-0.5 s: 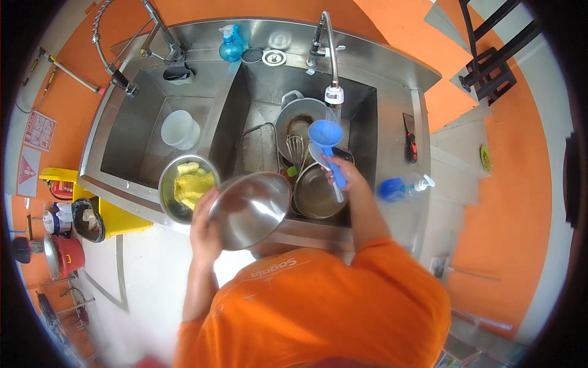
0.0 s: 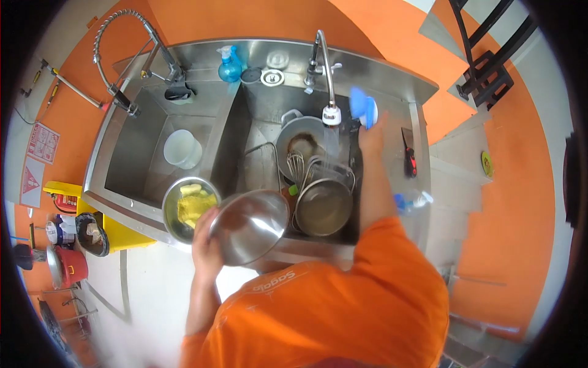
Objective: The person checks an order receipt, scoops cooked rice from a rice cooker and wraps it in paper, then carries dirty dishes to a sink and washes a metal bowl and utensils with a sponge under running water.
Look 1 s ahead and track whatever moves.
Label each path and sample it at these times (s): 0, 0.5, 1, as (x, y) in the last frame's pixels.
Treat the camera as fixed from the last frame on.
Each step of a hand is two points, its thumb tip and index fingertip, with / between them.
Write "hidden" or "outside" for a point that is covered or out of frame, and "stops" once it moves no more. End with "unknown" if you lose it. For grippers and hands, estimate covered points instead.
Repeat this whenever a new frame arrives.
empty stainless steel bowl: (249, 226) (255, 196) (256, 207)
blue and white plastic ladles: (364, 109) (354, 53) (356, 125)
left hand: (221, 234)/(219, 212) (227, 213)/(229, 189) (218, 226)/(230, 197)
right hand: (366, 127)/(379, 114) (336, 56)/(338, 55) (359, 143)/(369, 139)

